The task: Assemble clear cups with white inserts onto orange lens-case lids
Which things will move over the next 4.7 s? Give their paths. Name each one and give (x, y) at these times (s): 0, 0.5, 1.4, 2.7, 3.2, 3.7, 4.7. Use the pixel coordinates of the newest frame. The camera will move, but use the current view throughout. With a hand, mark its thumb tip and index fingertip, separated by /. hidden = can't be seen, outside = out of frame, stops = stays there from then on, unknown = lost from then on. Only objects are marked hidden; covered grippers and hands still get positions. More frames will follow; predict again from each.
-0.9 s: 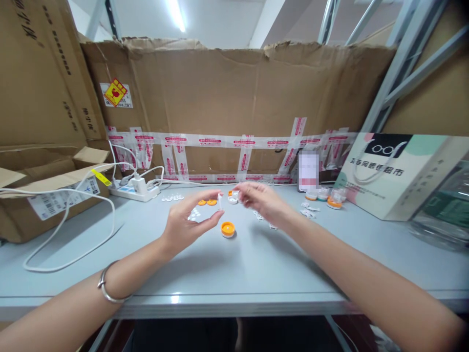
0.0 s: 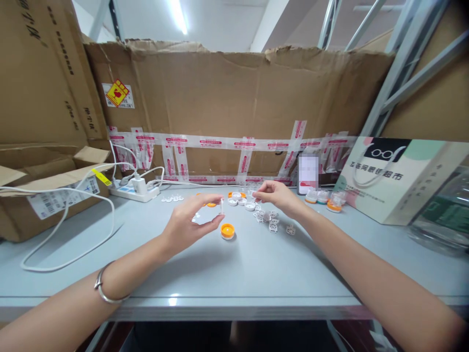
white insert stem: (222, 205) (229, 198) (234, 204) (233, 204) (233, 205) (234, 205) (223, 199)
white lens basket: (253, 196) (232, 201) (236, 201) (232, 204) (232, 204) (232, 204) (222, 198)
left hand: (220, 215)/(223, 200) (230, 208)/(232, 190) (233, 216)/(237, 198) (232, 213)/(233, 196) (234, 214)/(233, 199) (234, 214)/(232, 199) (226, 210)/(224, 194)
right hand: (251, 195)/(260, 195) (232, 200)/(230, 201) (235, 201)/(228, 196) (237, 201)/(234, 196) (236, 202)/(232, 197) (235, 203)/(232, 201) (272, 211)/(276, 211)

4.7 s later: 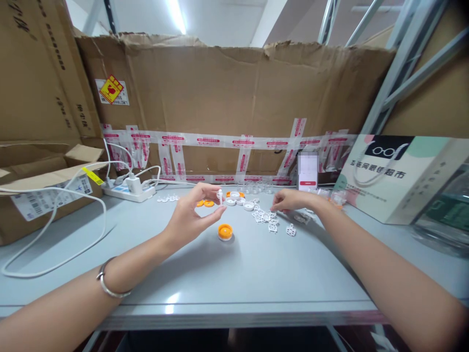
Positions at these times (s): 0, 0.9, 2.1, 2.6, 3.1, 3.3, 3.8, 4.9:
white insert stem: (221, 198) (226, 202) (230, 208) (228, 205) (227, 206) (227, 207) (229, 207) (229, 203)
white lens basket: (219, 196) (224, 201) (229, 205) (227, 204) (227, 206) (226, 207) hidden (227, 202)
white lens basket: (272, 213) (264, 198) (234, 200) (231, 203) (230, 205) (229, 206) (231, 204) (230, 202)
left hand: (223, 209)/(221, 192) (227, 215)/(228, 201) (232, 220)/(235, 202) (227, 214)/(231, 200) (227, 215)/(231, 205) (227, 215)/(228, 209) (231, 216)/(231, 209) (230, 213)/(228, 200)
right hand: (273, 211)/(277, 211) (261, 200)/(268, 196) (234, 204)/(229, 199) (234, 204)/(224, 199) (233, 207)/(224, 203) (232, 207)/(222, 204) (228, 207)/(225, 207) (233, 198)/(226, 197)

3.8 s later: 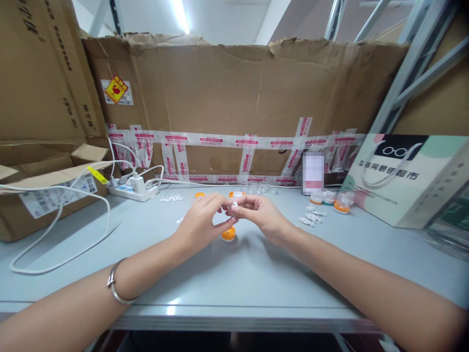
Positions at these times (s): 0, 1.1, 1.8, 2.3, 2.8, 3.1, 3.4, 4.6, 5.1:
left hand: (234, 218)/(235, 210) (233, 214)/(232, 201) (233, 216)/(233, 206) (235, 217)/(234, 208) (234, 216)/(233, 203) stops
right hand: (231, 208)/(228, 208) (237, 199)/(229, 198) (235, 203)/(227, 203) (234, 204)/(227, 206) (238, 199)/(228, 199) (237, 200)/(230, 200) (238, 199)/(230, 200) (238, 202)/(230, 201) (235, 205)/(230, 204)

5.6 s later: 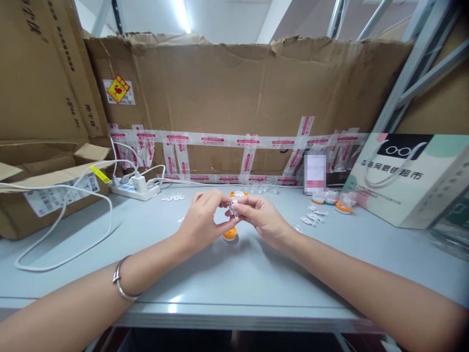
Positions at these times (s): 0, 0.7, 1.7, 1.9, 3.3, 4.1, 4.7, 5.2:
orange lid with white base: (230, 234) (230, 230) (229, 228) (230, 229) (228, 230) (231, 228) (230, 226) (234, 209)
white insert stem: (233, 209) (231, 222) (231, 223) (231, 220) (228, 224) (231, 222) (231, 221) (236, 201)
white lens basket: (232, 209) (231, 220) (230, 218) (230, 218) hidden (230, 221) (230, 220) hidden
white lens basket: (234, 208) (233, 220) (231, 222) (232, 218) (228, 223) (232, 221) (232, 220) hidden
clear plastic cup: hidden hidden hidden hidden hidden (278, 190) (278, 190) (242, 189)
left hand: (236, 217)/(233, 207) (234, 238)/(226, 227) (236, 236)/(227, 228) (236, 236)/(227, 228) (234, 237)/(226, 230) (236, 234)/(229, 227) (234, 232)/(229, 223) (239, 213)/(240, 208)
right hand: (233, 206)/(230, 207) (231, 224)/(229, 219) (230, 222)/(229, 222) (231, 219)/(229, 218) (230, 224)/(227, 226) (282, 184)/(280, 183) (277, 185)/(278, 184) (250, 187)/(250, 186)

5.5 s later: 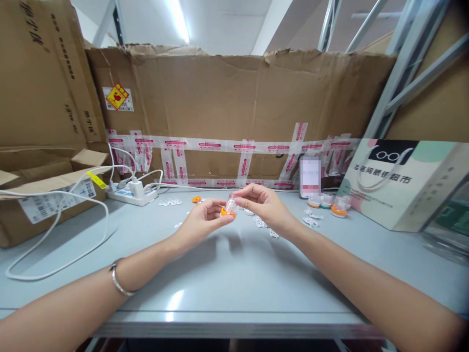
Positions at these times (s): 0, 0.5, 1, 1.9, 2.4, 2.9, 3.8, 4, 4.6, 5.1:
left hand: (233, 217)/(231, 206) (234, 218)/(229, 205) (232, 220)/(229, 210) (230, 213)/(232, 204) (230, 215)/(231, 207) (230, 217)/(226, 206) (231, 221)/(221, 211) (233, 221)/(223, 207) (232, 217)/(234, 217) (229, 217)/(233, 207)
right hand: (237, 201)/(237, 198) (236, 204)/(236, 203) (232, 208)/(234, 206) (233, 219)/(226, 195) (233, 226)/(225, 199) (234, 205)/(233, 201) (233, 207)/(232, 207) (235, 206)/(234, 205) (233, 205)/(230, 200) (228, 210)/(226, 200)

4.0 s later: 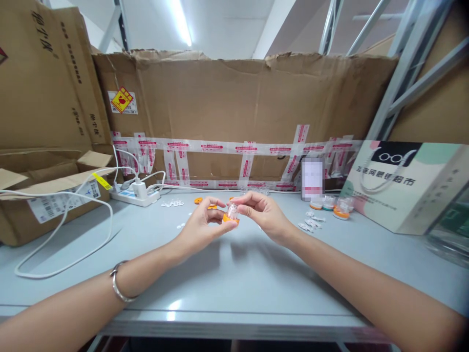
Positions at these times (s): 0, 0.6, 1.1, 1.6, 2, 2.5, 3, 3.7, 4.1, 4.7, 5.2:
orange lid with white base: (231, 219) (228, 217) (225, 213) (285, 190) hidden hidden hidden (301, 201) stops
white insert stem: (232, 211) (230, 209) (230, 208) (288, 185) hidden hidden hidden (303, 196) stops
clear plastic cup: (233, 210) (230, 208) (231, 208) (289, 184) hidden hidden hidden (303, 195) stops
small white gear: hidden hidden hidden hidden hidden (180, 203) (180, 203) (238, 245) stops
orange lid disc: hidden hidden hidden hidden hidden (202, 208) (202, 208) (202, 208) (202, 208) (204, 208) (240, 237)
left hand: (236, 222)/(226, 208) (234, 218)/(236, 218) (232, 218)/(236, 208) (233, 224)/(236, 214) (221, 209)/(225, 202) (173, 193)/(174, 195) (176, 202)/(179, 205) (239, 244)/(244, 238) (199, 205)/(201, 205) (205, 209)/(201, 211) (241, 246)/(247, 229)
right hand: (237, 207)/(237, 206) (236, 206)/(233, 201) (231, 211)/(229, 201) (283, 190)/(287, 187) (298, 200)/(300, 192) (298, 198)/(301, 191) (290, 187)/(293, 181) (259, 194)/(258, 194) (257, 198)/(256, 200) (254, 201)/(252, 203) (253, 200)/(252, 202)

